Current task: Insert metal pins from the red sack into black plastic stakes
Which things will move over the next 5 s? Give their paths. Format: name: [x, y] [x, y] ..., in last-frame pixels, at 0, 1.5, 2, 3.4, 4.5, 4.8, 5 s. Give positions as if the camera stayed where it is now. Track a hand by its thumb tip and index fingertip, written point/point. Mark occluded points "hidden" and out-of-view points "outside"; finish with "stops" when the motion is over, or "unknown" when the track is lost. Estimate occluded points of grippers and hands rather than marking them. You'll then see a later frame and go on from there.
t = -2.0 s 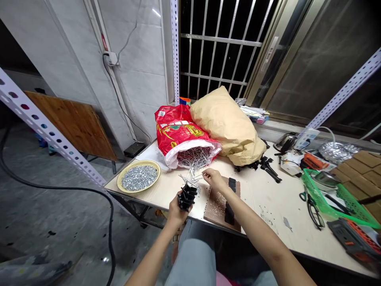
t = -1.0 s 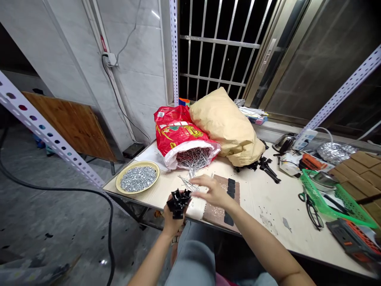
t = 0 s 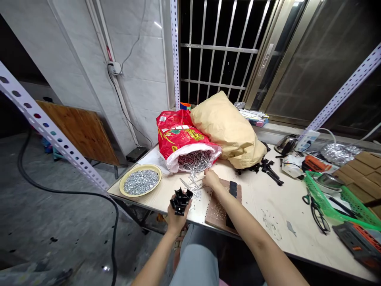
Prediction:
bunch of black plastic stakes: [181, 201] [173, 197] [184, 201] [190, 194] [219, 207] [222, 218] [225, 216]
thin metal pin: hidden [196, 174] [198, 187] [204, 187] hidden hidden hidden
left hand: [190, 202]/[183, 194] [182, 197]/[176, 191] [187, 205]/[183, 193] [196, 198]/[190, 191] [220, 209]/[220, 201] [226, 214]/[226, 204] [227, 215]/[227, 202]
right hand: [206, 179]/[205, 175] [197, 178]/[197, 178] [202, 181]/[200, 182] [211, 182]/[213, 170] [227, 208]/[222, 200] [234, 212]/[230, 216] [239, 223]/[237, 226]

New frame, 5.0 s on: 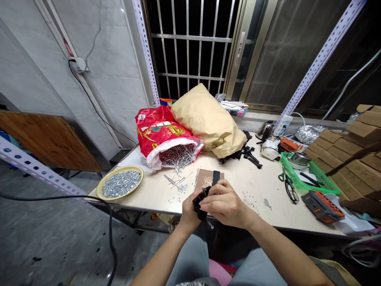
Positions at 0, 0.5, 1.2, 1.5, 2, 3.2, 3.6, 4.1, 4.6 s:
bunch of black plastic stakes: [201, 204] [205, 204] [205, 204] [205, 204] [190, 179] [211, 170] [232, 182] [240, 190] [243, 188]
left hand: [203, 203]/[202, 191] [204, 204]/[205, 192] [204, 204]/[206, 192] [205, 204]/[206, 192] [200, 187]/[193, 179] [220, 180]/[218, 173] [239, 192]/[237, 179] [247, 202]/[246, 186] [249, 199]/[246, 182]
right hand: [206, 207]/[204, 211] [209, 211]/[204, 212] [211, 209]/[205, 211] [210, 209]/[204, 211] [232, 190]/[228, 185] [233, 187]/[230, 187] [233, 167]/[230, 162] [240, 174]/[238, 169] [242, 178]/[240, 168]

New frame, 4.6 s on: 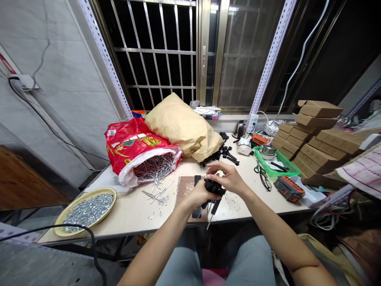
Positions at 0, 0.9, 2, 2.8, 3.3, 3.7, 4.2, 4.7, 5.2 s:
bunch of black plastic stakes: [214, 189] [213, 187] [215, 185] [219, 185] [220, 181] [216, 182] stops
left hand: [222, 198]/[219, 183] [214, 192]/[214, 181] [218, 192]/[217, 180] [227, 179]/[226, 184] [224, 182]/[221, 181] [176, 185]/[177, 183] [168, 195]/[168, 197] [170, 195]/[170, 197] [177, 194]/[172, 192]
right hand: [210, 180]/[207, 171] [221, 209]/[216, 209] [220, 206]/[214, 202] [234, 197]/[227, 197] [236, 194]/[227, 191] [234, 203]/[228, 198] [210, 211]/[203, 206] [201, 208]/[195, 204] [185, 199]/[187, 202]

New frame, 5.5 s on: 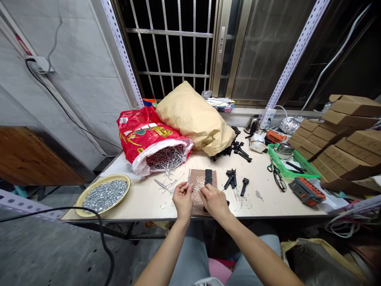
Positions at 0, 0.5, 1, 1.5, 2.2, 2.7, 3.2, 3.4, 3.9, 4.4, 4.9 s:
left hand: [192, 185]/[186, 183] [195, 186]/[189, 184] [197, 188]/[190, 184] [202, 190]/[196, 182] [202, 192]/[196, 181] [202, 193]/[198, 183] [204, 191]/[200, 181] [199, 190]/[196, 182] [188, 186]/[189, 183] [183, 186]/[184, 187] [196, 186]/[191, 182]
right hand: [201, 192]/[202, 194] [203, 191]/[203, 194] [205, 193]/[205, 194] [207, 192]/[208, 197] [207, 194]/[207, 198] [206, 194]/[206, 200] [217, 195]/[210, 191] [220, 188]/[216, 188] [228, 185]/[223, 183] [228, 193]/[223, 190] [207, 193]/[204, 192]

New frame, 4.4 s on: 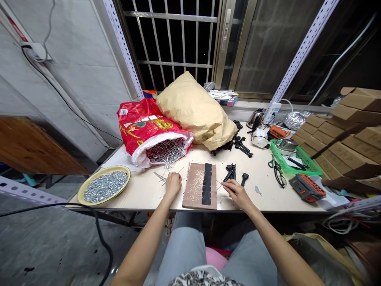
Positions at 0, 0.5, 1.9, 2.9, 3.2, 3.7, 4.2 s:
left hand: [182, 179]/[183, 180] [194, 180]/[190, 175] [200, 191]/[196, 175] [188, 186]/[186, 179] [186, 183]/[185, 179] [184, 179]/[183, 175] [178, 179]/[176, 177]
right hand: [227, 187]/[221, 184] [205, 187]/[202, 186] [209, 192]/[207, 194] [211, 193]/[212, 196] unknown

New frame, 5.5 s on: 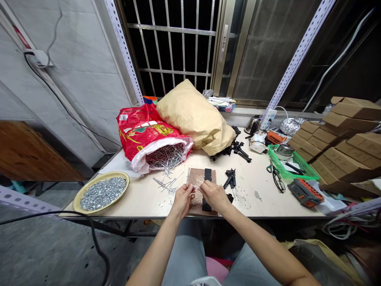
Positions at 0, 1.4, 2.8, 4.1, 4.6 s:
black plastic stake: [230, 198] [235, 190] hidden hidden hidden
left hand: [194, 186]/[192, 188] [191, 191]/[193, 186] [174, 187]/[176, 187] [199, 186]/[193, 183] [199, 187]/[192, 180]
right hand: [200, 189]/[203, 191] [209, 193]/[211, 196] [296, 260]/[294, 260] [209, 191]/[210, 194] [208, 192]/[210, 195]

